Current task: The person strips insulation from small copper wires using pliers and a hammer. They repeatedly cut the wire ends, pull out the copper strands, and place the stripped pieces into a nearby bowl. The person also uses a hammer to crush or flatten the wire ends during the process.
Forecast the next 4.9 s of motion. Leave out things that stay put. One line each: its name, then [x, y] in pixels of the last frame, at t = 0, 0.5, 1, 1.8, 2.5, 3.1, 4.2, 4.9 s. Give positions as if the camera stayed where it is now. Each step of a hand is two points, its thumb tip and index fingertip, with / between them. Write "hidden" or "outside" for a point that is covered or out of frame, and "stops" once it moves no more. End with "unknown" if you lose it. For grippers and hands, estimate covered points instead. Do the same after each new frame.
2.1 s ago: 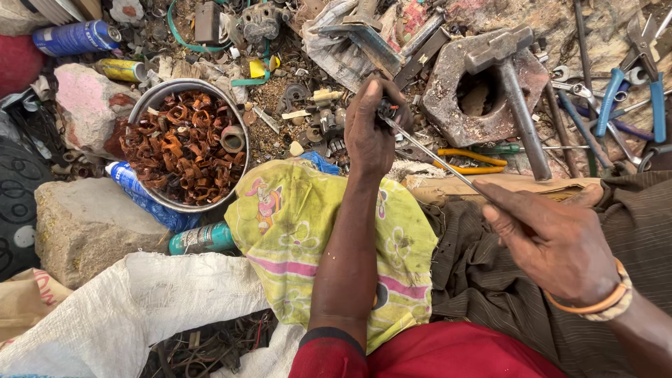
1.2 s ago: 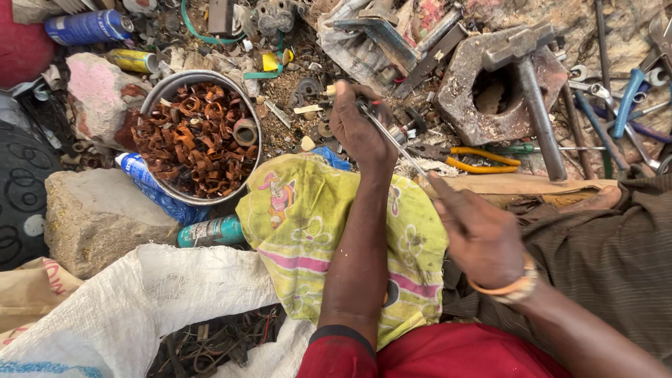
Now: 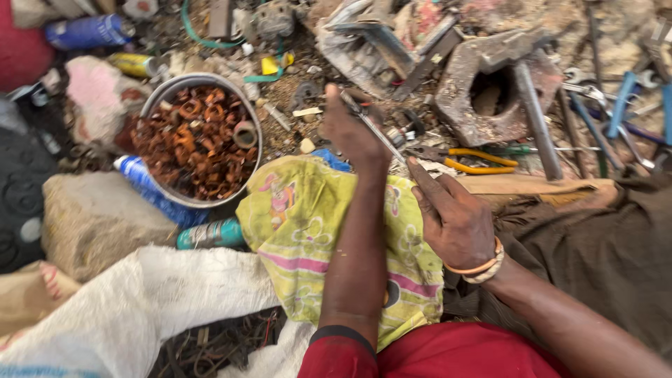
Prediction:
orange-handled screwdriver: [399, 156] [467, 180] [547, 47] [617, 42] [461, 161] [393, 125] stops
yellow-handled pliers: [467, 161] [467, 161] [467, 161] [467, 161] [467, 161] [479, 166] [447, 197] [457, 198]
small motor part with copper wire: [354, 108] [392, 109] [446, 108] [433, 112] [386, 97] [380, 103] [394, 119] [401, 125]
left hand: [327, 92]/[356, 97] [370, 87]/[398, 90] [448, 118]/[455, 95] [411, 107]/[439, 96] [361, 83]/[383, 76] [355, 82]/[377, 79] [385, 97]/[398, 102] [400, 106]/[413, 114]
right hand: [416, 196]/[411, 161] [458, 199]/[461, 190] [465, 100]/[472, 91] [456, 128]/[478, 122] [445, 190]/[449, 178] [452, 177]/[463, 168] [450, 215]/[433, 183] [457, 207]/[431, 200]

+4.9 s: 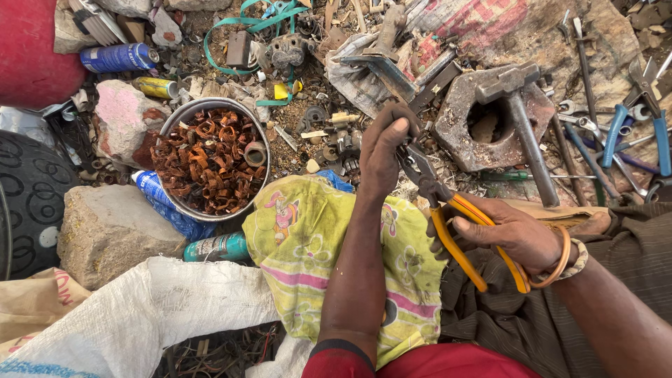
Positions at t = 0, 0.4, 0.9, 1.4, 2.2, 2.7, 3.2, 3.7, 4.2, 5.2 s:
yellow-handled pliers: [449, 210] [442, 208] [427, 193] [446, 172] [471, 197] [483, 200] [506, 174] [524, 155] [488, 182] [522, 156]
small motor part with copper wire: [401, 142] [403, 141] [392, 138] [405, 130] [425, 150] [432, 147] [433, 145] [443, 159] [428, 150] [439, 161]
left hand: [400, 125]/[413, 132] [394, 120]/[418, 127] [379, 105]/[392, 128] [390, 100]/[408, 109] [458, 153]/[441, 147] [461, 157]/[443, 141] [464, 161]/[445, 133] [466, 184]/[469, 142] [454, 161]/[449, 133] [430, 145]/[431, 162]
right hand: [456, 222]/[432, 214] [453, 221]/[423, 219] [424, 212]/[438, 175] [450, 175]/[457, 139] [463, 205]/[453, 215] [469, 206]/[453, 218] [479, 192]/[485, 159] [510, 170]/[505, 135] [476, 193]/[468, 188] [506, 180]/[496, 136]

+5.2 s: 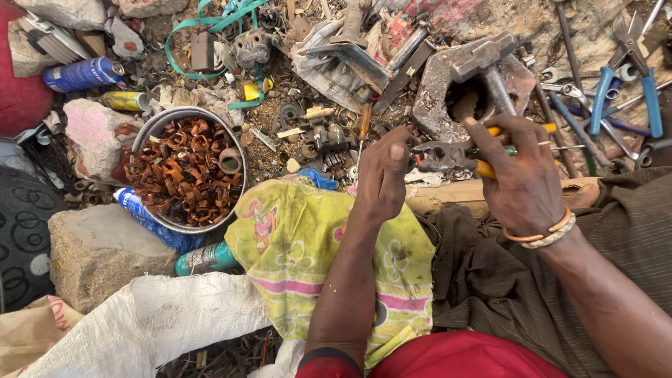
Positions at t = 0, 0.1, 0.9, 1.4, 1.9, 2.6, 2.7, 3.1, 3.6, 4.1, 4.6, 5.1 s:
yellow-handled pliers: [481, 153] [479, 163] [442, 189] [434, 212] [448, 189] [477, 181] [473, 166] [477, 197] [476, 226] [477, 195] [478, 111] [476, 76]
small motor part with copper wire: [410, 158] [411, 157] [394, 152] [393, 158] [381, 151] [394, 180] [396, 175] [419, 226] [423, 216] [427, 208] [446, 120] [444, 79]
left hand: [396, 144]/[404, 157] [399, 145]/[405, 154] [378, 129]/[405, 152] [385, 127]/[405, 166] [343, 125]/[385, 143] [392, 168]/[403, 158] [397, 170]/[348, 151] [436, 231]/[424, 211] [443, 242]/[432, 225] [444, 214]/[436, 199] [461, 129]/[451, 115] [446, 82]/[451, 70]
right hand: [485, 167]/[469, 124] [484, 170]/[470, 128] [427, 198]/[445, 197] [430, 214]/[428, 234] [429, 203]/[435, 205] [443, 204]/[446, 180] [437, 202]/[444, 182] [452, 229]/[446, 202] [451, 253]/[449, 223] [450, 231]/[454, 196] [454, 137]/[469, 122] [446, 99]/[456, 88]

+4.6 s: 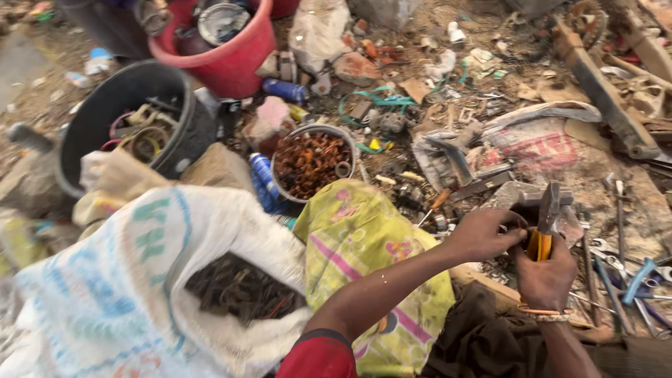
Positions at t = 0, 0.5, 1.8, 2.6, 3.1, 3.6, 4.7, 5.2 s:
yellow-handled pliers: [543, 235] [552, 213] [552, 240] [522, 246] [497, 245] [507, 239] [550, 230] [538, 236]
small motor part with copper wire: [514, 228] [526, 200] [493, 167] [491, 163] [480, 172] [495, 171] [506, 182] [504, 182]
left hand: [524, 239]/[520, 228] [527, 200]/[534, 199] [497, 147]/[498, 160] [495, 153]/[496, 151] [494, 160]/[482, 175] [500, 157]/[496, 174] [512, 168]/[505, 183] [513, 166]/[503, 179]
right hand: [515, 244]/[532, 241] [521, 216]/[532, 216] [545, 236]/[539, 253] [512, 246]/[515, 245] [499, 245]/[484, 248] [499, 232]/[491, 241] [548, 245]/[549, 204] [535, 239]/[541, 209]

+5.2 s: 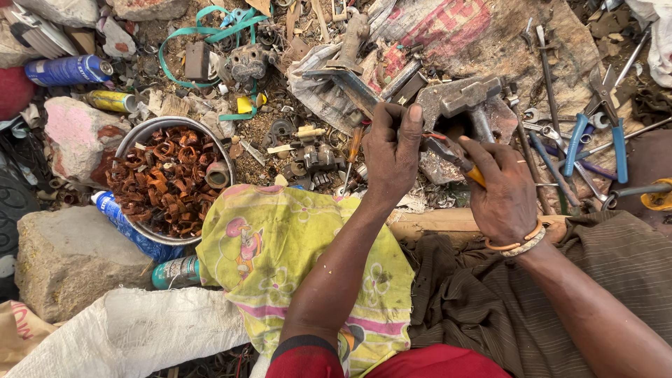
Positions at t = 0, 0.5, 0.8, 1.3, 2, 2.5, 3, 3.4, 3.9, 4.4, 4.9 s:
yellow-handled pliers: [471, 171] [456, 179] [493, 150] [509, 139] [508, 141] [501, 139] [468, 179] [465, 182] [438, 200] [448, 214] [514, 160]
small motor part with copper wire: [414, 133] [413, 132] [439, 141] [456, 147] [458, 148] [454, 144] [408, 121] [411, 126] [394, 125] [387, 128] [459, 141]
left hand: [418, 112]/[410, 124] [413, 104]/[409, 123] [445, 114]/[432, 137] [464, 125]/[459, 144] [465, 128]/[446, 146] [458, 133]/[440, 150] [418, 101]/[410, 124] [422, 103]/[409, 130] [402, 93]/[401, 115] [392, 91]/[391, 106] [472, 133]/[461, 135]
right hand: [469, 173]/[466, 138] [446, 183]/[445, 168] [460, 162]/[474, 143] [477, 152]/[490, 134] [473, 157]/[490, 134] [467, 149]/[493, 125] [457, 185]/[462, 158] [455, 187]/[457, 160] [428, 200]/[424, 210] [440, 215]/[441, 196] [479, 159]/[498, 147]

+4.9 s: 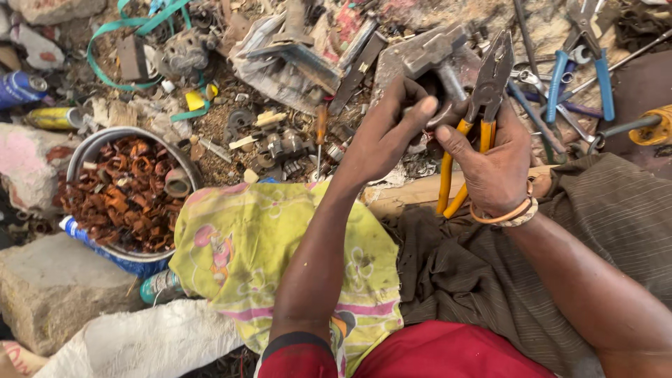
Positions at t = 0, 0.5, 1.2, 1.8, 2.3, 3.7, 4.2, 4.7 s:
yellow-handled pliers: [477, 125] [496, 125] [453, 168] [459, 162] [465, 149] [486, 113] [443, 140] [443, 160]
small motor part with copper wire: [418, 113] [427, 133] [395, 110] [395, 114] [395, 101] [422, 126] [410, 133] [408, 129]
left hand: [428, 104]/[421, 106] [439, 145]/[442, 127] [411, 110]/[407, 98] [412, 116]/[410, 103] [413, 119]/[404, 90] [434, 151]/[428, 114] [453, 125]/[434, 83] [441, 138]/[454, 106]
right hand: [440, 130]/[460, 113] [454, 130]/[477, 111] [443, 170]/[444, 168] [443, 167]/[449, 144] [444, 170]/[440, 160] [486, 118]/[481, 80] [436, 140]/[446, 110] [434, 160]/[427, 184]

